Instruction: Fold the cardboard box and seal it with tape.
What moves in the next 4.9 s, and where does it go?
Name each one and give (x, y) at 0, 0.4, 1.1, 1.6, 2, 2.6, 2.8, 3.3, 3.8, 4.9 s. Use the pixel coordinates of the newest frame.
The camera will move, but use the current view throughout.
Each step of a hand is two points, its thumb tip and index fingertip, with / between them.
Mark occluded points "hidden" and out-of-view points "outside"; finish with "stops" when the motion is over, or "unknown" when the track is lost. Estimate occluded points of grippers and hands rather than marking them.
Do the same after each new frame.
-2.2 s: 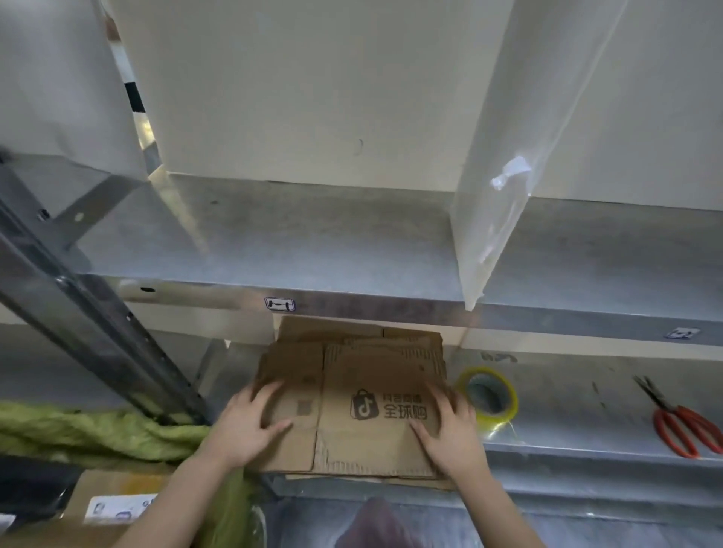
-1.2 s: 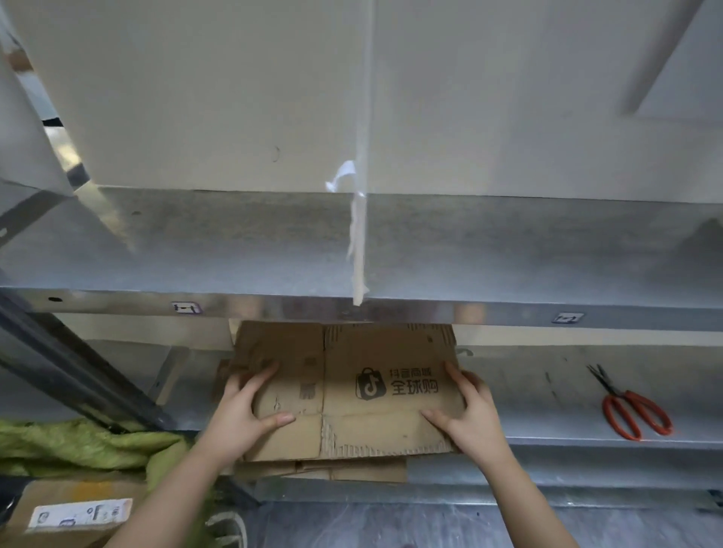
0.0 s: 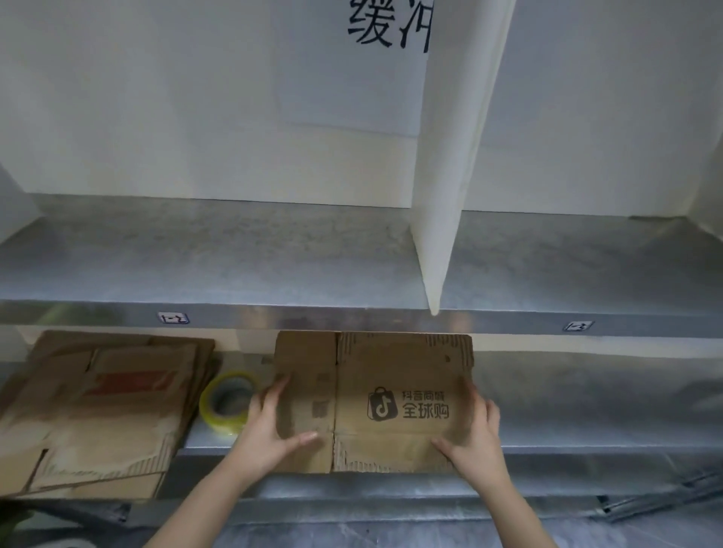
brown cardboard box with logo: (373, 402) (382, 396) (364, 408) (364, 408) (354, 414) (404, 406) (388, 409) (381, 409) (378, 407) (385, 409)
left hand: (321, 433)/(288, 372) (347, 425)/(299, 367) (318, 422)/(309, 394) (322, 400)/(291, 347) (310, 408)/(292, 356) (361, 408)/(345, 370) (345, 403)/(341, 375) (340, 401)/(335, 376) (317, 408)/(311, 377) (211, 450)/(222, 427)
right hand: (430, 444)/(464, 379) (425, 425)/(469, 357) (422, 413)/(423, 397) (418, 400)/(435, 348) (408, 414)/(413, 352) (451, 403)/(452, 372) (434, 396)/(439, 367) (428, 398)/(426, 376) (390, 396)/(383, 369) (264, 428)/(263, 430)

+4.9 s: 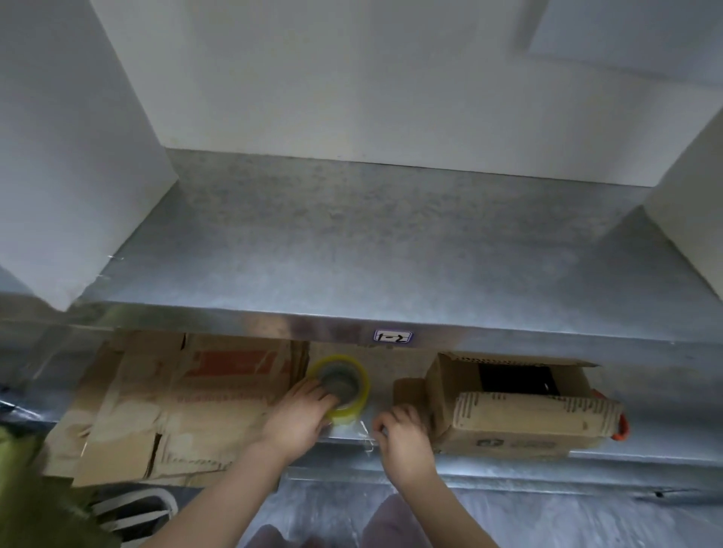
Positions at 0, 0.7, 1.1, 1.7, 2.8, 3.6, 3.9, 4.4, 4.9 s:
yellow tape roll: (339, 389) (389, 392) (515, 392) (532, 386) (544, 376) (544, 373) (535, 373) (528, 380) (547, 368)
left hand: (325, 440)/(334, 417) (401, 416)/(395, 361) (545, 417)/(522, 364) (546, 409)/(531, 364) (573, 393)/(545, 363) (562, 387)/(563, 359) (551, 390)/(547, 352) (541, 399)/(542, 356) (566, 383)/(564, 355)
right hand: (379, 422)/(375, 422) (441, 406)/(454, 408) (567, 390)/(572, 395) (574, 387)/(581, 393) (593, 375)/(609, 389) (594, 395)/(590, 389) (571, 363)/(559, 362) (537, 361)/(528, 364) (549, 352)/(541, 355)

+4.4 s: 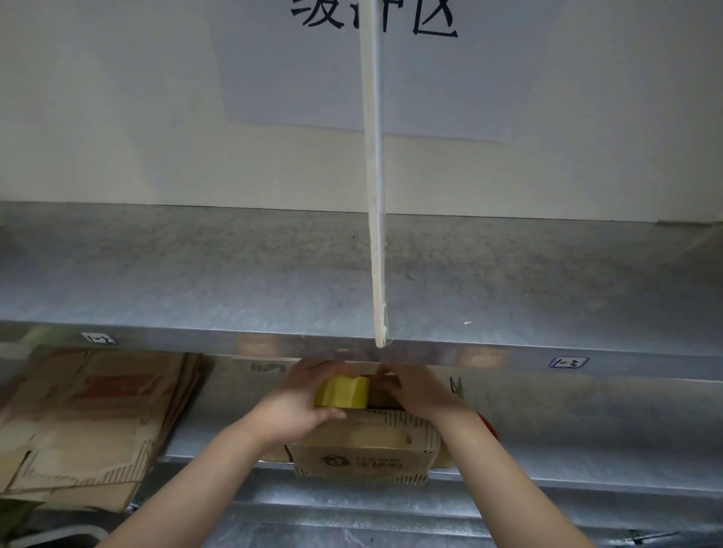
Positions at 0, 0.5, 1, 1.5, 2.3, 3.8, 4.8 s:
yellow tape roll: (342, 392) (342, 379) (352, 377) (350, 397) (374, 398) (386, 395) (329, 409)
left hand: (348, 409)/(355, 369) (356, 392)/(350, 365) (366, 388)/(352, 358) (365, 416)/(367, 370) (390, 403)/(383, 364) (407, 402)/(392, 359) (331, 437)/(326, 389)
right hand: (380, 377)/(375, 381) (374, 367)/(372, 370) (402, 370)/(399, 376) (425, 401)/(426, 410) (436, 401)/(444, 411) (402, 434)/(422, 384) (395, 444)/(419, 389)

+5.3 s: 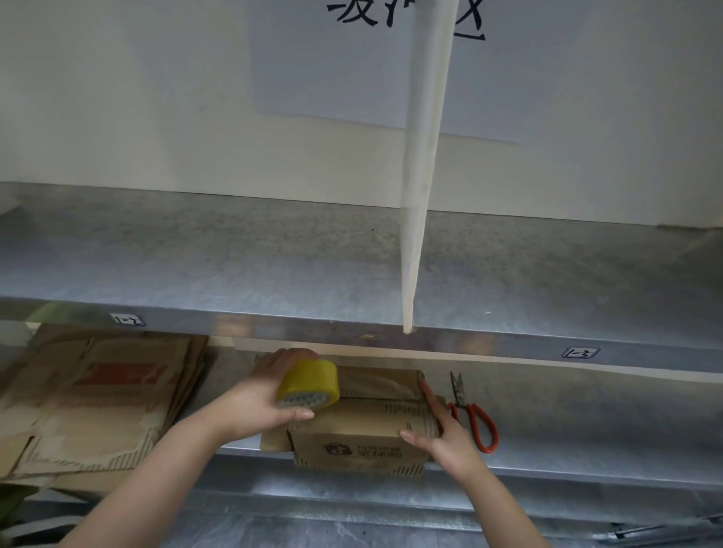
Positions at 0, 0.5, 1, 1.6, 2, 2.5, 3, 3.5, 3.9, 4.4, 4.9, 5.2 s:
yellow tape roll: (308, 385) (287, 388) (259, 398) (258, 406) (264, 398) (253, 395) (252, 404) (250, 413) (249, 414) (246, 419) (239, 415) (238, 414)
red-handled scissors: (470, 415) (470, 415) (470, 415) (470, 415) (470, 415) (470, 415) (470, 415) (470, 415) (468, 407) (479, 413) (439, 444) (267, 490)
left hand: (316, 412)/(318, 361) (290, 398)/(300, 354) (270, 413)/(264, 378) (279, 410)/(271, 381) (273, 415)/(273, 380) (268, 405)/(267, 377) (263, 415)/(264, 387) (266, 416)/(264, 387) (266, 418)/(261, 391) (266, 422)/(262, 390) (262, 419)/(268, 383) (258, 415)/(267, 380)
right hand: (400, 432)/(421, 382) (403, 430)/(423, 380) (396, 428)/(418, 377) (394, 425)/(417, 376) (396, 424)/(408, 381) (395, 424)/(408, 380) (393, 425)/(407, 380) (461, 438)/(463, 411) (467, 427)/(478, 408) (490, 430)/(494, 426) (443, 488)/(459, 449) (257, 498)/(282, 496)

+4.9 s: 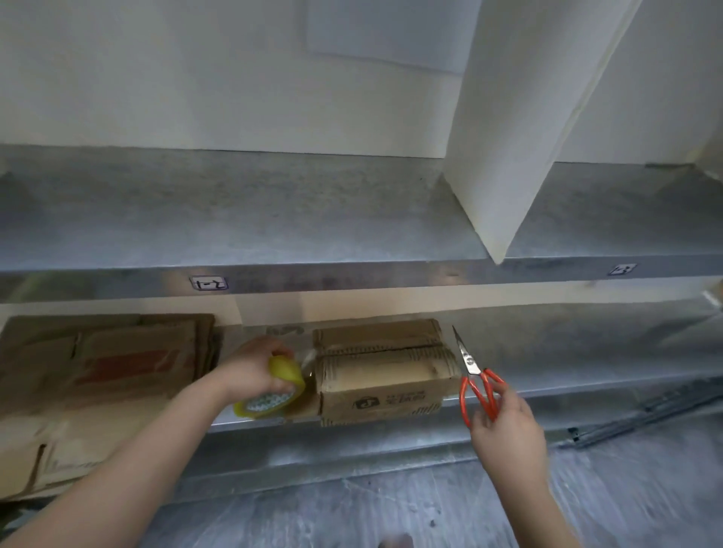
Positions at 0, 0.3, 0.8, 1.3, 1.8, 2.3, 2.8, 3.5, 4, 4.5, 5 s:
yellow tape roll: (271, 386) (263, 387) (256, 379) (254, 379) (254, 377) (259, 378) (273, 377) (276, 387) (259, 383) (238, 360) (229, 363)
red-handled scissors: (477, 380) (342, 442) (304, 422) (305, 422) (312, 421) (360, 401) (483, 367) (469, 356) (470, 365) stops
left hand: (297, 386)/(293, 353) (290, 383)/(290, 350) (289, 379)/(292, 349) (286, 378)/(290, 349) (286, 378)/(290, 349) (287, 380)/(289, 351) (290, 379)/(283, 351) (292, 388)/(285, 358) (284, 383)/(281, 353) (252, 376)/(256, 351) (248, 384)/(250, 353)
right hand: (481, 418)/(489, 383) (322, 455)/(341, 450) (291, 417)/(296, 437) (289, 418)/(293, 427) (298, 421)/(302, 431) (346, 418)/(364, 389) (482, 376)/(500, 368) (463, 375)/(466, 354) (360, 374)/(369, 341) (355, 377)/(364, 346) (282, 372)/(294, 352)

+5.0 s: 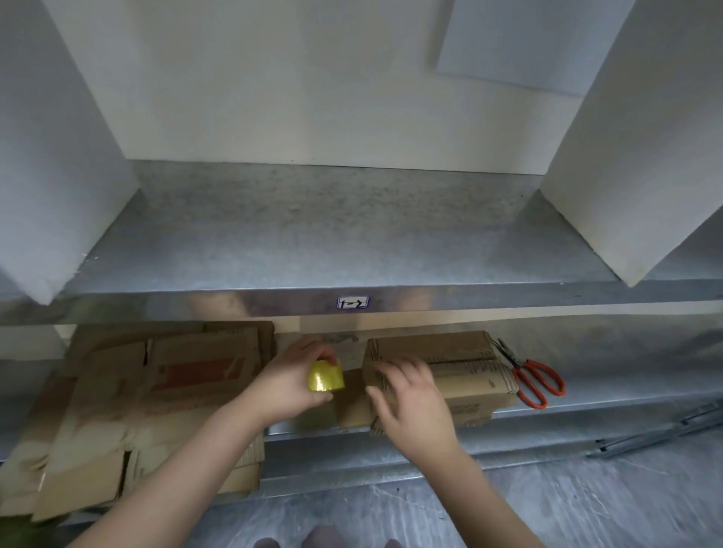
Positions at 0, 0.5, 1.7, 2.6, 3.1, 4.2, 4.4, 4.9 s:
yellow tape roll: (325, 376) (310, 417) (264, 384) (277, 388) (267, 390) stops
left hand: (333, 396)/(333, 364) (322, 443)/(322, 400) (284, 421)/(294, 373) (289, 433)/(301, 396) (335, 395)/(346, 368) (409, 388)/(388, 356) (414, 394)/(396, 364) (401, 387)/(399, 351)
right hand: (371, 385)/(375, 364) (324, 415)/(332, 419) (327, 420)/(325, 427) (329, 412)/(340, 408) (370, 422)/(359, 401) (485, 379)/(485, 345) (484, 373)/(478, 345) (488, 388)/(496, 346)

